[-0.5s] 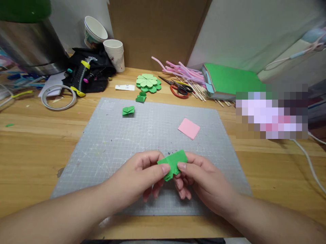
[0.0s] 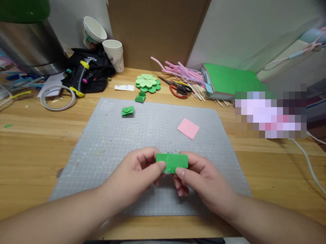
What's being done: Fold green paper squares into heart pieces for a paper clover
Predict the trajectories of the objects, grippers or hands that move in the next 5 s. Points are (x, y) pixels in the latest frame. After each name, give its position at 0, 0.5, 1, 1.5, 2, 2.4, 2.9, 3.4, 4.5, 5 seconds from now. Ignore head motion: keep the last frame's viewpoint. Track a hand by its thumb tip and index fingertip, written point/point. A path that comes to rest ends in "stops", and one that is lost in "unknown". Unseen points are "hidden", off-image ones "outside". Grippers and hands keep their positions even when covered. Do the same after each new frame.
folded green paper heart: (172, 162) (169, 165) (165, 165) (162, 170) (168, 177) (171, 158) (174, 161) (173, 173) (171, 174) (170, 169)
left hand: (169, 164)/(162, 173) (173, 171)/(166, 174) (173, 174)/(170, 187) (169, 182)/(158, 180) (178, 191)/(175, 188) (174, 168)/(165, 160) (176, 174)/(169, 176) (174, 181)/(168, 183) (172, 176)/(162, 176) (171, 173)/(161, 175)
right hand: (172, 170)/(175, 177) (168, 177)/(174, 185) (176, 173)/(169, 185) (167, 180)/(178, 193) (166, 178)/(183, 188) (168, 168)/(174, 184) (169, 165)/(170, 174) (169, 165)/(174, 178) (169, 169)/(176, 183) (163, 184)/(168, 185)

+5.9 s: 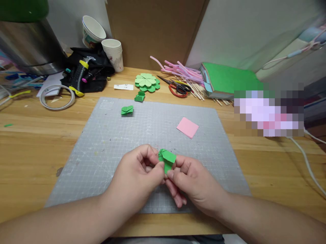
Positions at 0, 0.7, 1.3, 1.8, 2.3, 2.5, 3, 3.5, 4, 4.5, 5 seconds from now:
folded green paper heart: (167, 159) (168, 161) (172, 157) (173, 163) (171, 172) (175, 169) (172, 168) (169, 162) (171, 173) (175, 176) (168, 161)
left hand: (167, 165)/(157, 169) (171, 174)/(162, 156) (167, 165)/(162, 178) (170, 169)/(164, 184) (174, 180)/(169, 202) (175, 180)/(163, 174) (170, 164)/(164, 167) (169, 165)/(165, 168) (162, 178)/(172, 177) (166, 180)/(173, 181) (163, 158)/(163, 166)
right hand: (161, 173)/(165, 177) (159, 176)/(166, 174) (170, 169)/(175, 173) (168, 177)/(171, 178) (168, 164)/(167, 179) (170, 162)/(170, 178) (177, 154)/(170, 168) (172, 166)/(172, 170) (183, 175)/(172, 179) (184, 174)/(178, 180) (170, 160)/(174, 164)

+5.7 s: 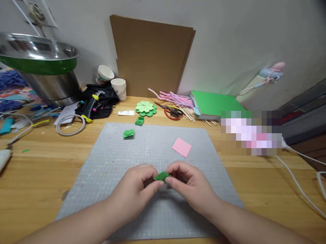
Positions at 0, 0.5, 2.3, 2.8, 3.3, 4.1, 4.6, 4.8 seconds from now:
folded green paper heart: (162, 177) (163, 180) (165, 184) (158, 167) stops
left hand: (163, 181)/(157, 190) (164, 185)/(155, 194) (162, 181)/(158, 186) (157, 166)/(152, 166) (150, 169)/(158, 171) (151, 175)/(159, 174) (126, 113)/(125, 108) (129, 121)/(130, 116)
right hand: (165, 179)/(165, 177) (164, 181)/(166, 185) unknown

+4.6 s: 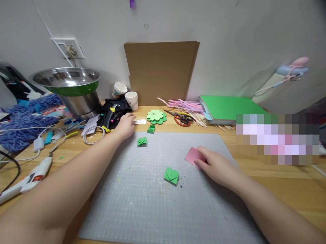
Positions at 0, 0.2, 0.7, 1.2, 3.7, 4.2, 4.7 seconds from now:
pink paper square: (194, 157) (194, 156) (194, 156) (194, 155) (192, 156) (191, 158) (187, 174)
left hand: (139, 122)/(138, 117) (142, 129)/(142, 124) stops
right hand: (197, 160)/(202, 162) (197, 160)/(202, 162) (197, 160)/(202, 162) (196, 157)/(202, 162) (196, 159)/(192, 159) (197, 162)/(194, 165) (191, 183)/(190, 184)

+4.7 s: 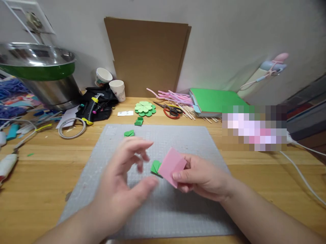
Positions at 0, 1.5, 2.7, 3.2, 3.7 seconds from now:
folded green paper heart: (156, 167) (120, 131) (117, 130) stops
pink paper square: (172, 167) (177, 152) (180, 153) stops
large green paper sheet: (217, 101) (217, 101) (214, 99) (214, 99) (215, 95)
left hand: (147, 184)/(143, 150) (118, 126)/(117, 127) (108, 124)/(109, 121) (108, 124)/(109, 121) unknown
right hand: (174, 176)/(173, 177) (182, 149)/(180, 141) (210, 111)/(206, 105) (210, 103)/(209, 105) (218, 95)/(217, 93)

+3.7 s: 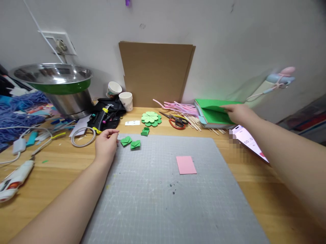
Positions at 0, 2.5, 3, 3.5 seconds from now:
large green paper sheet: (222, 106) hidden (153, 194) (153, 194)
right hand: (226, 107)/(224, 105) (176, 130)/(175, 125) unknown

